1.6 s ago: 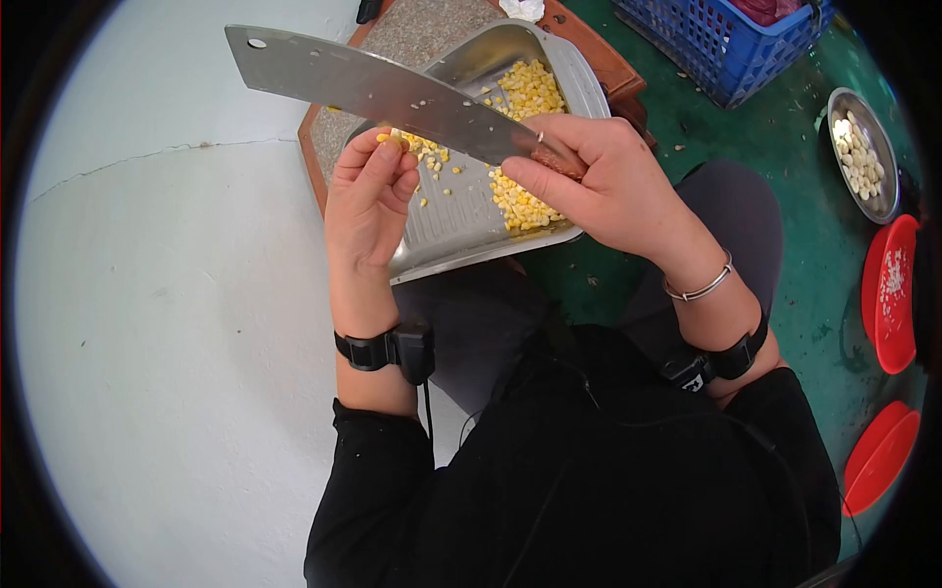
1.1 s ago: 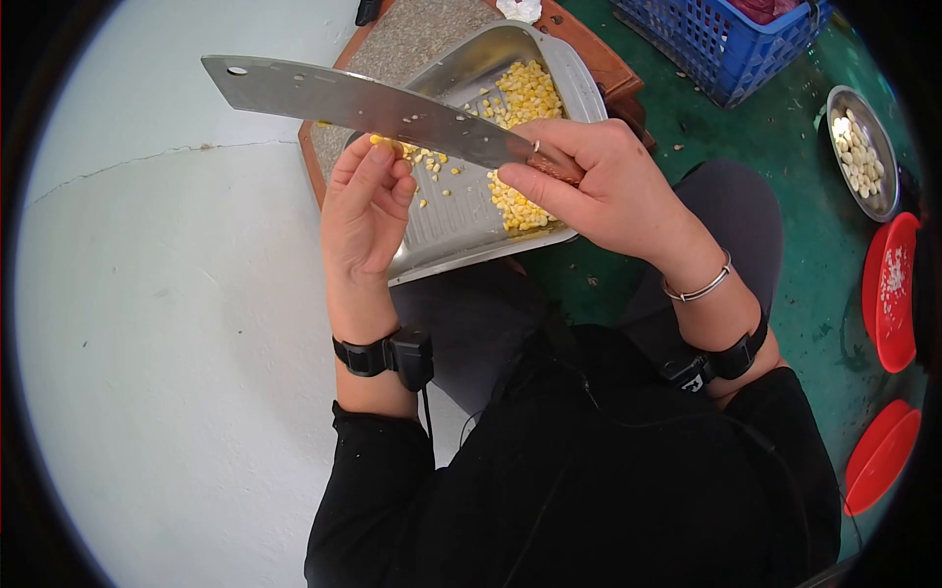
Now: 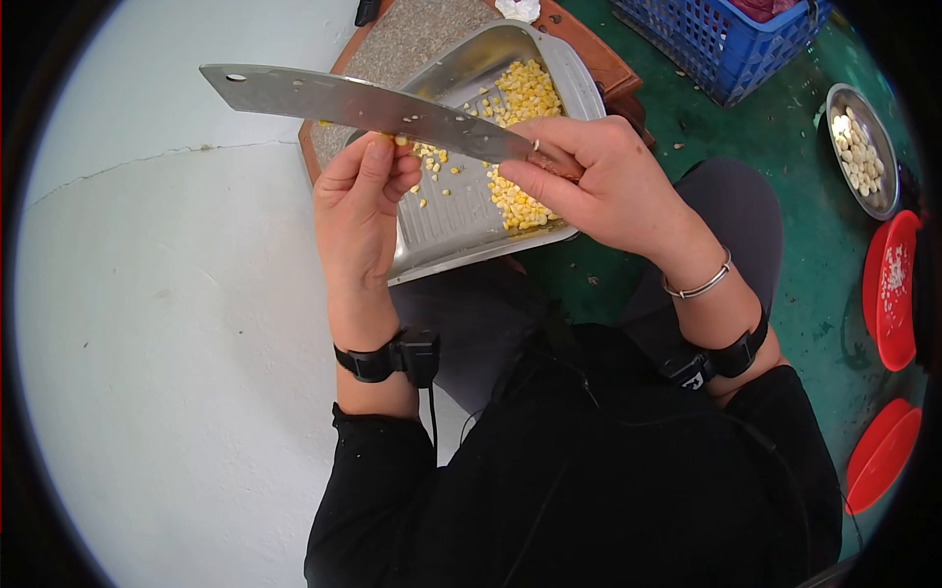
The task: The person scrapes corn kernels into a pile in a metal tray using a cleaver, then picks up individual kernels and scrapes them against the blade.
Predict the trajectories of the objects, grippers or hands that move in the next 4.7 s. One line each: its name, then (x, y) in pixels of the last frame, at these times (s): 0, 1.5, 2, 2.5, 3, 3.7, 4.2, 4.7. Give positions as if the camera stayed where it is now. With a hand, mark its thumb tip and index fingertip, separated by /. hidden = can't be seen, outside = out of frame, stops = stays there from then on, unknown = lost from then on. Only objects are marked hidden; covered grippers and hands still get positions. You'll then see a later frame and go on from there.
steel cleaver with wooden handle: (390, 113) (430, 65) (436, 64) (434, 64) (433, 65) (389, 116) (393, 113) (405, 87)
yellow corn kernel: hidden hidden hidden hidden hidden (397, 142) (426, 150) (441, 157)
left hand: (371, 146)/(391, 132) (480, 179)/(490, 164) (431, 194)/(426, 186) (442, 173)/(443, 162) (438, 176)/(436, 171) (377, 151)/(390, 134) (407, 156)/(416, 142) (451, 167)/(453, 147)
right hand: (514, 176)/(519, 158) (524, 152)/(594, 163) (531, 149)/(561, 149) (525, 146)/(572, 151) (526, 150)/(550, 147) (512, 179)/(510, 156) (516, 179)/(523, 162) (518, 169)/(546, 162)

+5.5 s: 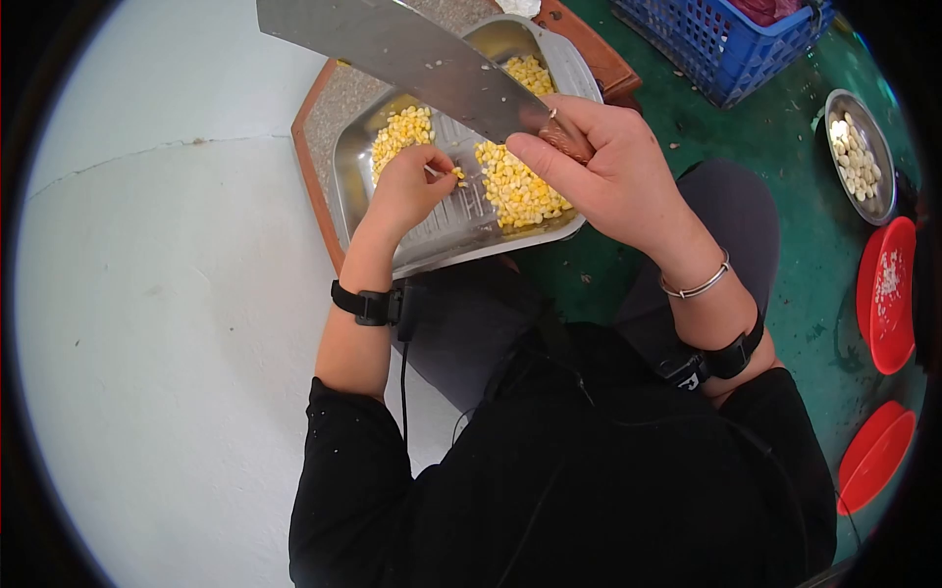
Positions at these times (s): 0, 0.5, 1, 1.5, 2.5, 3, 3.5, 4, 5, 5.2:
steel cleaver with wooden handle: (427, 62) (421, 70) (420, 74) (403, 88) (406, 87) (446, 57) (437, 59) (404, 88) stops
yellow corn kernel: hidden (454, 151) (428, 134) (400, 126) (425, 146) hidden hidden hidden hidden hidden
yellow corn kernel: hidden hidden hidden hidden hidden hidden (447, 178) (423, 132) (451, 152) (477, 158)
left hand: (451, 178)/(446, 169) (457, 161)/(451, 162) (419, 141)/(432, 121) (381, 133)/(394, 113) (416, 149)/(429, 140) (432, 159)/(438, 149) (440, 181)/(438, 169) (406, 138)/(417, 125) (446, 156)/(449, 141) (468, 156)/(472, 136)
right hand: (518, 145)/(583, 158) (520, 151)/(565, 155) (522, 153)/(565, 153) (516, 162)/(547, 164) (515, 170)/(570, 178) (527, 145)/(562, 151) (525, 144)/(559, 150) (514, 159)/(557, 164) (515, 178)/(540, 170) (512, 171)/(562, 176)

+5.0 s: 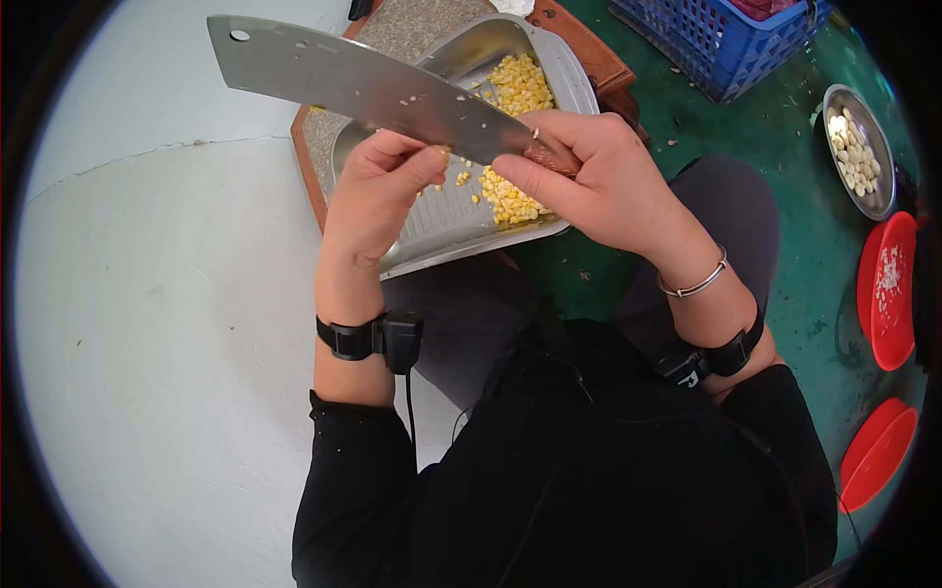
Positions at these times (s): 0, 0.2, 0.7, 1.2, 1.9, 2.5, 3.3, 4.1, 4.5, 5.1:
steel cleaver with wooden handle: (395, 93) (394, 89) (424, 62) (419, 70) (405, 89) (367, 133) (351, 174) (359, 189) (386, 151) (433, 16)
yellow corn kernel: (445, 148) (471, 155) hidden hidden hidden hidden hidden hidden hidden hidden
yellow corn kernel: hidden hidden (418, 191) (437, 153) (416, 132) (407, 153) (373, 233) (398, 221) (423, 196) hidden
left hand: (439, 152)/(443, 138) (462, 153)/(465, 133) (413, 194)/(408, 186) (433, 159)/(444, 145) (398, 137)/(409, 120) (405, 166)/(402, 144) (376, 242)/(373, 233) (408, 234)/(401, 217) (429, 208)/(430, 187) (420, 190)/(416, 163)
right hand: (507, 173)/(532, 165) (504, 167)/(554, 170) (515, 144)/(571, 156) (513, 151)/(557, 154) (509, 163)/(562, 166) (484, 194)/(465, 164) (437, 258)/(411, 232) (448, 252)/(418, 233) (479, 222)/(454, 198) (508, 141)/(508, 109)

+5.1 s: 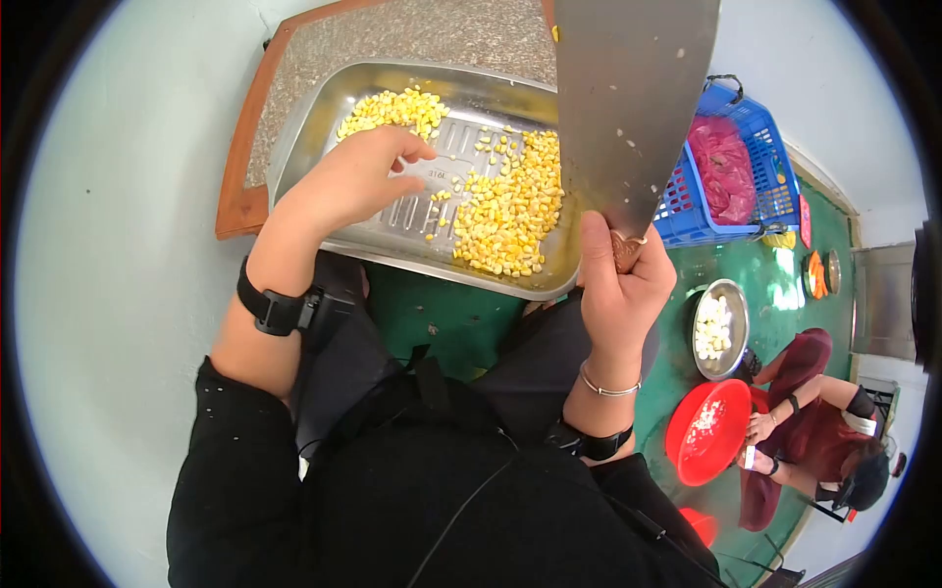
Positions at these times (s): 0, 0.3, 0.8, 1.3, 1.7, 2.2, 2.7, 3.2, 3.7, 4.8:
steel cleaver with wooden handle: (629, 100) (631, 99) (628, 110) (627, 110) (629, 110) (617, 114) (596, 107) (577, 104) (550, 104) (629, 125)
yellow corn kernel: hidden hidden hidden hidden hidden (529, 149) (553, 134) (542, 139) (537, 185) hidden
left hand: (415, 183)/(427, 155) (432, 209)/(438, 183) (456, 179)/(466, 169) (476, 140)/(481, 134) (494, 183)/(490, 173) (520, 147)/(520, 150) (534, 126)/(547, 126) (523, 137)/(539, 131) (523, 189)/(534, 175) (420, 130)/(431, 119)
right hand: (584, 221)/(599, 199) (597, 202)/(605, 184) (596, 202)/(602, 186) (598, 201)/(606, 180) (601, 201)/(607, 181) (596, 212)/(602, 189) (594, 231)/(609, 198) (590, 235)/(606, 196) (576, 241)/(591, 203) (602, 220)/(617, 187)

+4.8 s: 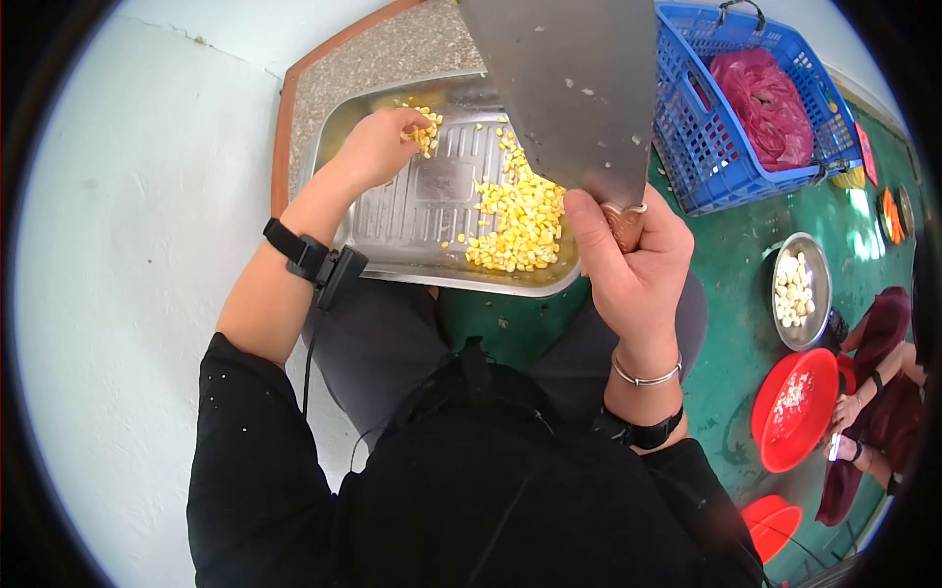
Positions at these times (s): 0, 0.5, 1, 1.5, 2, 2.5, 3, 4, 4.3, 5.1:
steel cleaver with wooden handle: (571, 85) (570, 89) (536, 88) (502, 88) (451, 91) (431, 99) (433, 97) (403, 133) (407, 133) (581, 92)
yellow corn kernel: hidden (419, 195) (421, 193) (435, 125) (441, 146) (450, 167) (458, 177) (353, 141) (367, 146) hidden
left hand: (419, 145)/(428, 131) (414, 184)/(423, 160) (415, 197)/(413, 189) (413, 136)/(427, 121) (421, 155)/(441, 125) (432, 177)/(447, 157) (445, 185)/(464, 163) (331, 150)/(356, 121) (352, 158)/(370, 133) (453, 182)/(466, 172)

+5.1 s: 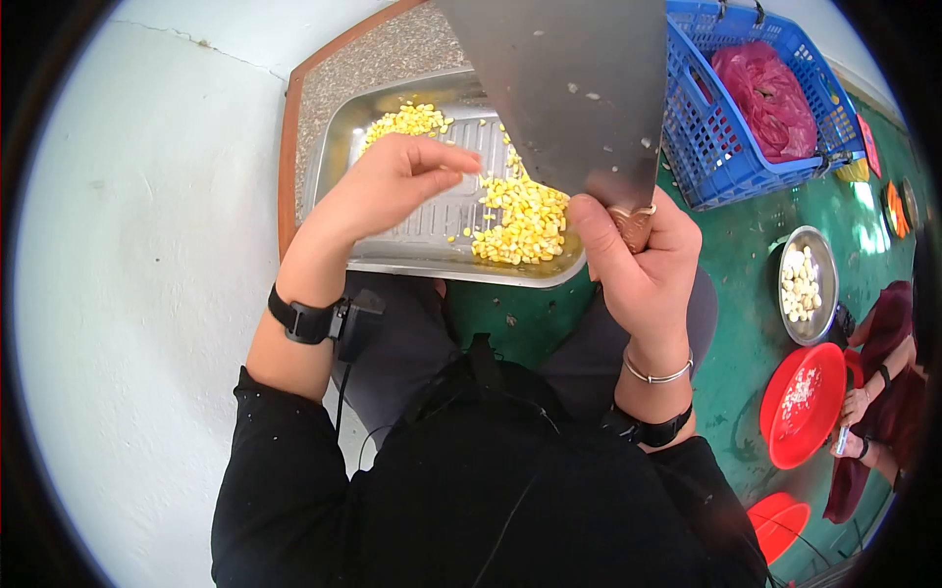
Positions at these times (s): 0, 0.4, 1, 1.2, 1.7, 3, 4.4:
steel cleaver with wooden handle: (574, 85) (571, 80) (551, 81) (540, 80) (458, 84) (534, 82) (436, 93)
yellow corn kernel: hidden hidden hidden (442, 158) (414, 119) hidden hidden
left hand: (455, 177)/(469, 168) (433, 175)/(431, 166) (431, 184)/(424, 181) (433, 161)/(435, 158) (392, 119)/(411, 108) (466, 179)/(476, 166) (391, 121)/(405, 119)
right hand: (570, 211)/(578, 173) (573, 204)/(580, 167) (563, 204)/(571, 173) (561, 207)/(568, 179) (541, 225)/(545, 190) (555, 213)/(561, 179) (537, 229)/(537, 192)

